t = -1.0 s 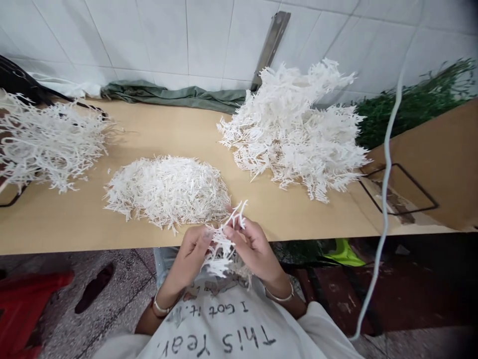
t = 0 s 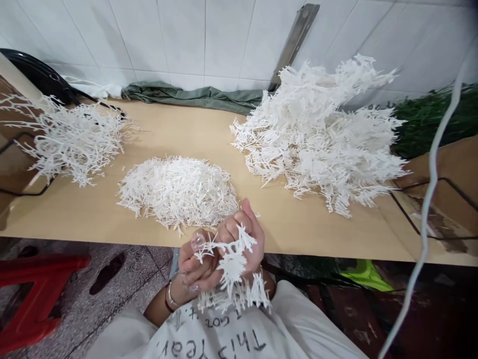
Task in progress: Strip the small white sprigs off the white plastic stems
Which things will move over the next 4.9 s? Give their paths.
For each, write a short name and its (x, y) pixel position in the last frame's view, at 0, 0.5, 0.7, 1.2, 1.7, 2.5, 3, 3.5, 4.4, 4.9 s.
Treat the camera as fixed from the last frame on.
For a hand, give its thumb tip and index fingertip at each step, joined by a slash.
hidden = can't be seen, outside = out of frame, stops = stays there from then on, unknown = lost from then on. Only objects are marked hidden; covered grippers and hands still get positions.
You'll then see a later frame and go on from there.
white plastic stem with sprigs: (233, 267) (233, 245) (232, 238) (229, 240) (237, 241) (223, 256) (234, 271) (250, 274) (242, 236) (238, 237)
left hand: (197, 243)/(218, 262) (190, 197)/(191, 217) (191, 187)/(187, 181) (189, 179)/(188, 176) (230, 225)/(218, 223) (208, 223)/(189, 247) (224, 228)/(215, 249) (199, 197)/(194, 234) (215, 196)/(216, 203) (223, 200)/(208, 220)
right hand: (246, 198)/(245, 232) (253, 189)/(250, 223) (245, 192)/(243, 222) (239, 198)/(243, 228) (240, 204)/(249, 230) (208, 238)/(214, 246) (232, 244)/(239, 273) (259, 227)/(258, 253) (237, 205)/(245, 224) (227, 212)/(236, 229)

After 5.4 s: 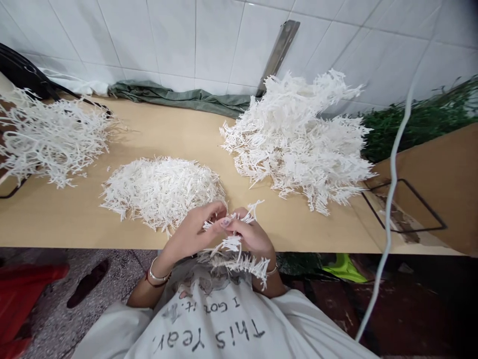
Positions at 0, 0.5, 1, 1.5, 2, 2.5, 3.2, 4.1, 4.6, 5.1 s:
white plastic stem with sprigs: (235, 241) (232, 248) (232, 250) (244, 246) (240, 235) (241, 234) (238, 238) (245, 239) (237, 231) (238, 232)
left hand: (226, 217)/(220, 227) (220, 231)/(196, 259) (206, 230)/(185, 260) (205, 224)/(198, 252) (199, 194)/(201, 211) (197, 183)/(184, 173) (226, 221)/(221, 213) (229, 229)/(228, 233) (227, 221)/(229, 230) (228, 216)/(226, 227)
right hand: (221, 221)/(234, 233) (218, 228)/(235, 237) (224, 235)/(242, 248) (237, 218)/(247, 237) (229, 211)/(233, 213) (218, 231)/(242, 226) (254, 223)/(231, 234) (237, 218)/(237, 234) (242, 217)/(225, 193) unknown

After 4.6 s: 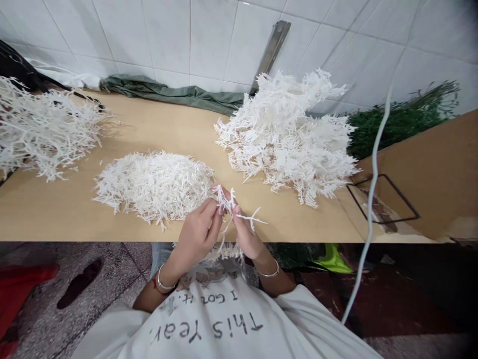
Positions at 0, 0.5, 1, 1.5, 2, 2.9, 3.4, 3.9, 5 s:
white plastic stem with sprigs: (230, 219) (231, 221) (234, 224) (233, 250) (247, 227) (250, 227) (307, 237) (385, 250) (242, 228)
left hand: (221, 210)/(222, 219) (221, 206)/(220, 217) (222, 213)/(214, 231) (203, 205)/(195, 227) (177, 178)/(173, 201) (201, 187)/(195, 192) (211, 206)/(207, 220) (205, 203)/(202, 218) (221, 206)/(215, 225)

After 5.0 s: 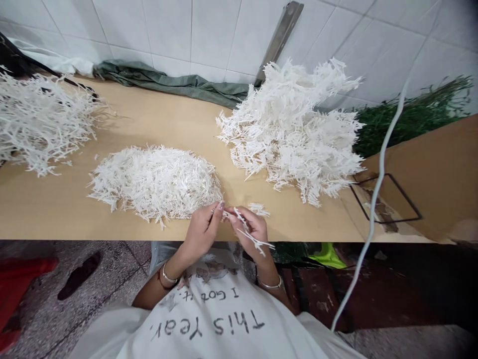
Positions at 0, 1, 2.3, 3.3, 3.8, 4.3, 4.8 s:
white plastic stem with sprigs: (245, 229) (279, 241) hidden (284, 243) (285, 245) (280, 232) (280, 228)
left hand: (223, 206)/(216, 225) (174, 172)/(180, 171) (179, 185)/(193, 182) (229, 173)/(227, 180) (234, 173)/(231, 180) (172, 159)/(163, 157) (277, 256)/(271, 242)
right hand: (228, 216)/(226, 216) (279, 210)/(284, 231) unknown

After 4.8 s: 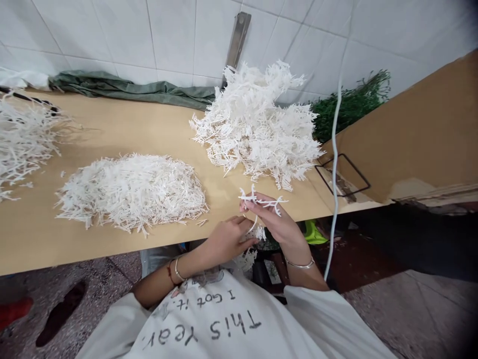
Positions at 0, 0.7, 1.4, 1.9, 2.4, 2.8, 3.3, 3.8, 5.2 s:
white plastic stem with sprigs: (257, 215) (252, 214) (249, 229) (270, 224) (275, 221) (285, 225) (271, 231) (280, 254) (217, 225)
left hand: (259, 241)/(253, 230) (255, 236)/(250, 225) (226, 210)/(220, 221) (139, 166)/(137, 167) (138, 169)/(150, 176) (264, 245)/(264, 240) (271, 241)/(262, 256) (274, 257)/(266, 275) (197, 216)/(208, 210)
right hand: (246, 202)/(245, 208) (246, 198)/(239, 203) (234, 215)/(238, 223) (271, 196)/(268, 207) (273, 193)/(272, 205) (286, 196)/(284, 200) (305, 259)/(296, 223) (357, 260)/(298, 234) (217, 227)/(221, 213)

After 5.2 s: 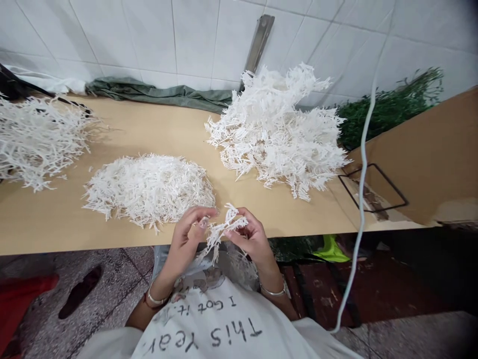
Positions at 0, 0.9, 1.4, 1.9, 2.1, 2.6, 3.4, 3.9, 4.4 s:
white plastic stem with sprigs: (226, 229) (225, 243) (211, 241) (243, 234) (238, 231) (235, 227) (218, 229) (221, 240) (235, 248)
left hand: (206, 219)/(217, 214) (222, 224)/(214, 222) (200, 216)/(192, 228) (93, 176)/(119, 186) (138, 169)/(143, 181) (167, 167)/(159, 157) (212, 200)/(213, 217) (198, 214)/(199, 247) (200, 216)/(211, 253)
right hand: (225, 231)/(230, 218) (221, 230)/(228, 232) (209, 236)/(234, 241) (247, 217)/(259, 233) (241, 213)/(254, 229) (236, 209)/(249, 224) (218, 220)/(240, 230) (226, 236)/(244, 241) (243, 233)/(240, 240)

